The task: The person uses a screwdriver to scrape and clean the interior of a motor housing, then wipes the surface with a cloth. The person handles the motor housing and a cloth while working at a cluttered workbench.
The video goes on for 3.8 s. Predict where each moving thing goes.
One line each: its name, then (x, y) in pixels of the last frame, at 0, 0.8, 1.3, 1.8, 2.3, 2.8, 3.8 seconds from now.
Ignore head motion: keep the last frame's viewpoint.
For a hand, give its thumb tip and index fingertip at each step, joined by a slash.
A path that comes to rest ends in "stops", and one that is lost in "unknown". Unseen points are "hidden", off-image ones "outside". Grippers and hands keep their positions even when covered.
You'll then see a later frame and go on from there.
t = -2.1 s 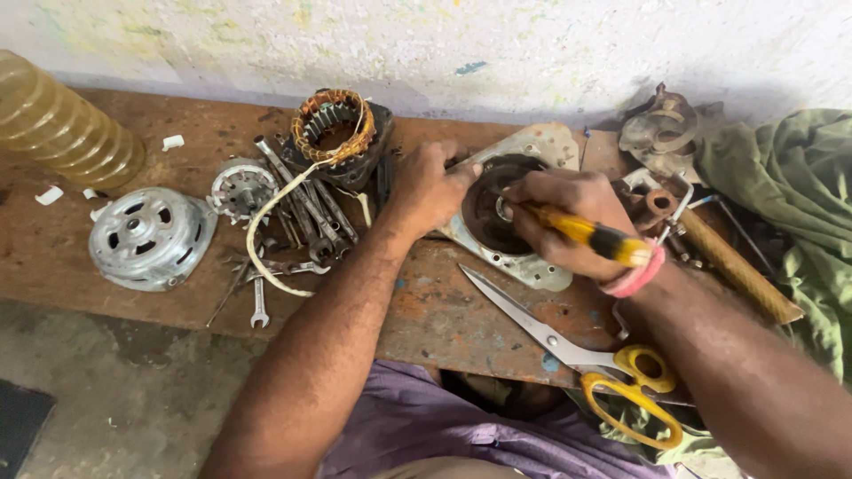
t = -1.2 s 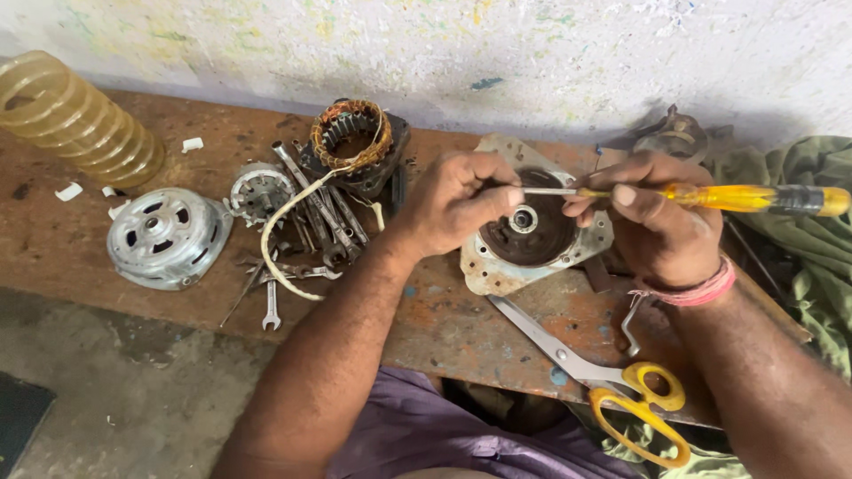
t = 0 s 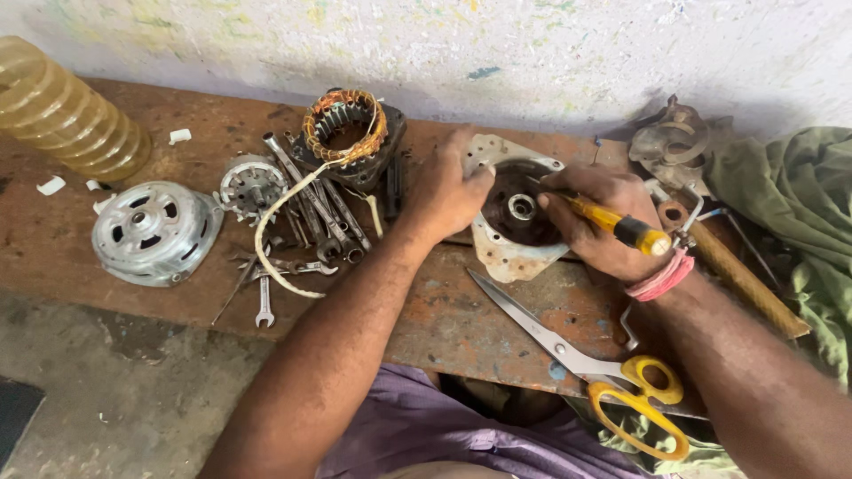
yellow and black screwdriver: (606, 220) (593, 215) (573, 248) (577, 241) (573, 257) (579, 255) (590, 234)
left hand: (490, 172)/(469, 127) (484, 158)/(465, 131) (475, 143)/(474, 133) (469, 142)/(472, 139) (470, 141)/(475, 140) (470, 144)/(475, 142) (489, 165)/(485, 164)
right hand: (546, 200)/(547, 188) (532, 199)/(529, 188) (523, 234)/(515, 212) (527, 213)/(519, 202) (525, 216)/(514, 207) (529, 222)/(515, 209) (536, 210)/(534, 192)

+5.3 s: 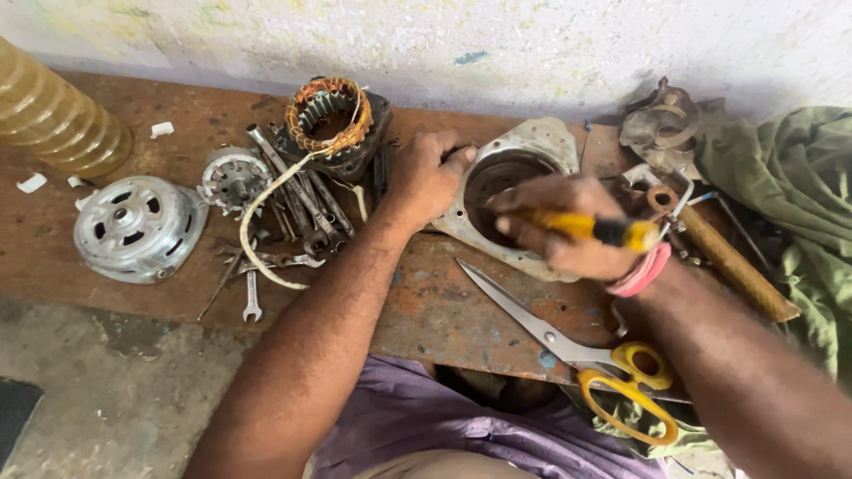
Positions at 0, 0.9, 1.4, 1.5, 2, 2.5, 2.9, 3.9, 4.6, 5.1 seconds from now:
yellow and black screwdriver: (575, 225) (589, 204) (725, 189) (738, 187) (815, 151) (811, 148) (752, 156) (711, 174) (691, 190) (638, 239)
rusty triangular motor housing: (513, 200) (511, 200) (514, 203) (511, 187) (526, 143) (524, 110) (503, 182) stops
left hand: (472, 150)/(466, 145) (471, 156)/(467, 151) (487, 165)/(470, 164) (486, 151)/(473, 151) (508, 166)/(502, 159) (495, 146)/(487, 141) (503, 237)/(522, 198) (532, 192)/(524, 179) (437, 159)/(415, 70) (532, 234)/(501, 108)
right hand: (497, 225)/(498, 217) (537, 189)/(534, 181) (644, 134)/(636, 127) (663, 118)/(655, 120) (749, 70)/(744, 65) (738, 78)/(731, 68) (667, 110)/(656, 114) (613, 188)/(592, 180) (599, 180)/(599, 171) (582, 229)/(567, 210)

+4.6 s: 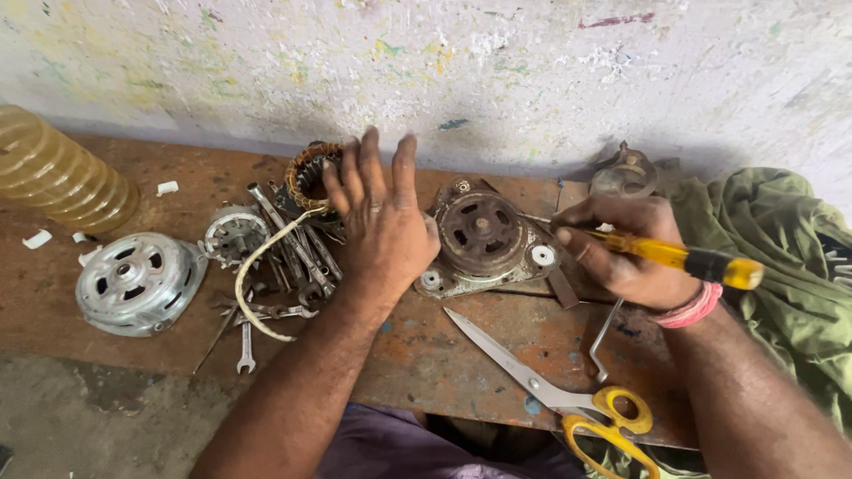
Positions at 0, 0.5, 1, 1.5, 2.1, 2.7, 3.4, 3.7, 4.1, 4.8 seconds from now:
yellow and black screwdriver: (646, 249) (603, 292) (634, 275) (631, 279) (594, 279) (598, 275) (626, 271) (618, 271) (629, 274) (602, 262)
left hand: (421, 216)/(401, 142) (511, 285)/(478, 174) (508, 278)/(476, 176) (510, 278)/(478, 177) (513, 281)/(479, 183) (511, 279)/(479, 185) (514, 280)/(480, 183) (511, 280)/(476, 184) (518, 284)/(468, 173) (505, 290)/(474, 176)
right hand: (566, 238)/(566, 230) (554, 282)/(538, 265) (559, 274)/(551, 271) (552, 269)/(543, 254) (538, 265)/(528, 253) (540, 264)/(527, 251) (536, 259)/(527, 249) (535, 267)/(529, 256) (545, 251)/(536, 246) (522, 238)/(530, 233)

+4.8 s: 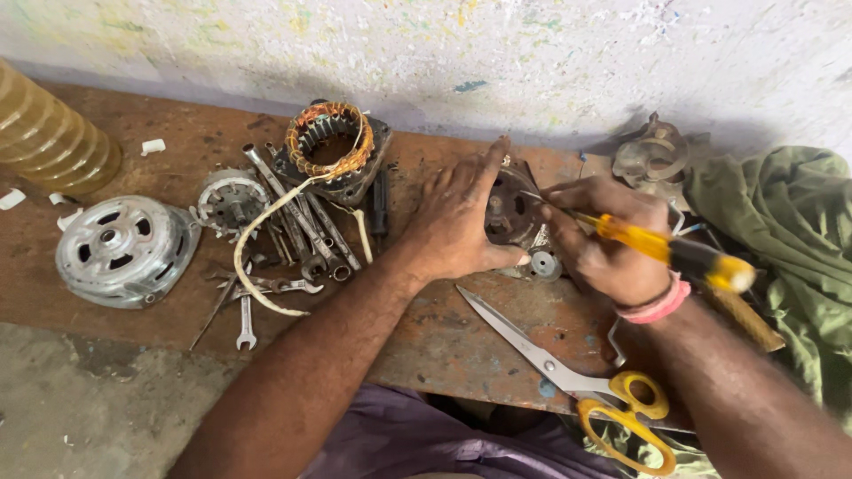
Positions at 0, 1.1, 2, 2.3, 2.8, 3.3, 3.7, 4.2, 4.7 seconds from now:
yellow and black screwdriver: (636, 238) (583, 283) (587, 256) (587, 245) (595, 251) (735, 142) (686, 151) (675, 184) (683, 188)
small brown and green abrasive cloth: (580, 268) (580, 268) (580, 268) (580, 268) (580, 268) (580, 268) (594, 282) (610, 300) (581, 201)
left hand: (520, 264)/(495, 139) (524, 267)/(496, 138) (523, 263)/(495, 139) (521, 262)/(495, 137) (523, 264)/(495, 137) (558, 261)/(565, 191) (580, 276)/(583, 259) (599, 284)/(605, 289) (562, 219)/(565, 213)
right hand: (549, 209)/(558, 204) (535, 233)/(543, 240) (538, 207)/(547, 227) (533, 211)/(538, 209) (534, 207)/(533, 206) (668, 162)/(687, 158) (687, 169)/(700, 129) (686, 210)/(695, 190) (589, 217)/(584, 183)

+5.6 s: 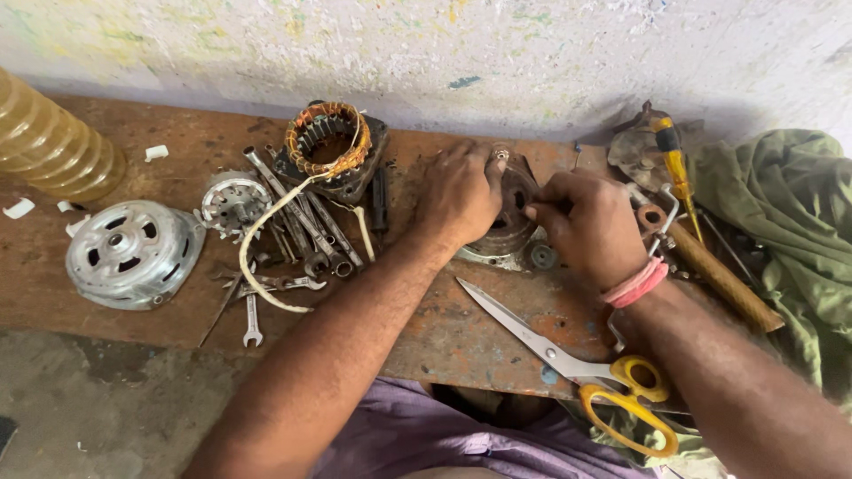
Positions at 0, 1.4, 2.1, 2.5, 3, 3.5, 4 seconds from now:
small brown and green abrasive cloth: (535, 204) (517, 170) hidden hidden hidden hidden (529, 193)
right hand: (530, 212)/(540, 202) (524, 176)/(536, 180) (525, 181)/(543, 189) (527, 180)/(545, 188) (526, 172)/(538, 176) (527, 172)/(543, 178) (533, 196)/(543, 202)

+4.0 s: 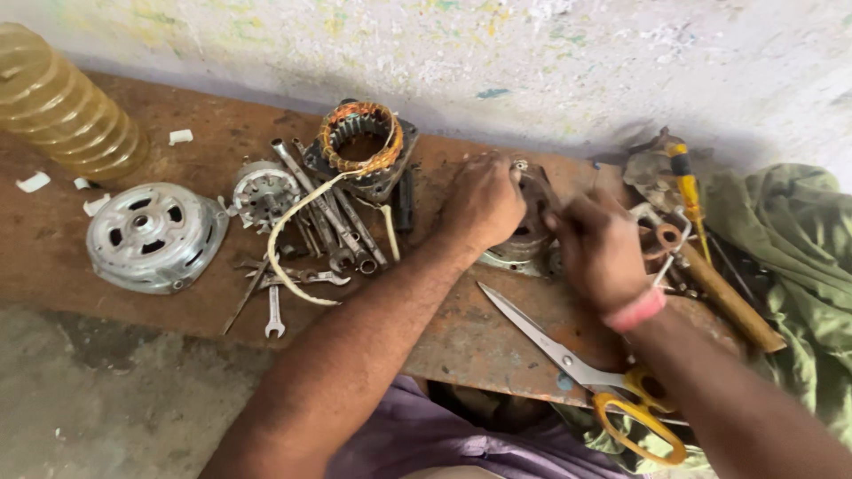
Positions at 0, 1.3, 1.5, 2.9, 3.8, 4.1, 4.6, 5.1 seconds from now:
rusty triangular motor housing: (518, 220) (516, 220) (517, 221) (512, 222) (521, 213) (537, 166) (546, 174) (539, 174)
small brown and green abrasive cloth: (549, 210) (543, 215) hidden hidden hidden (597, 186) (606, 179) (604, 208)
left hand: (513, 173)/(506, 172) (512, 175)/(506, 175) (513, 173)/(506, 174) (514, 170)/(502, 174) (518, 169)/(484, 161) (522, 133)/(501, 150) (534, 145)/(518, 146) (544, 161)/(481, 85)
right hand: (551, 214)/(560, 219) (542, 209)/(552, 212) (536, 184)/(546, 185) (539, 183)/(549, 181) (584, 211)/(582, 209) (610, 196)/(604, 198) (636, 178)/(638, 176) (562, 219)/(579, 207)

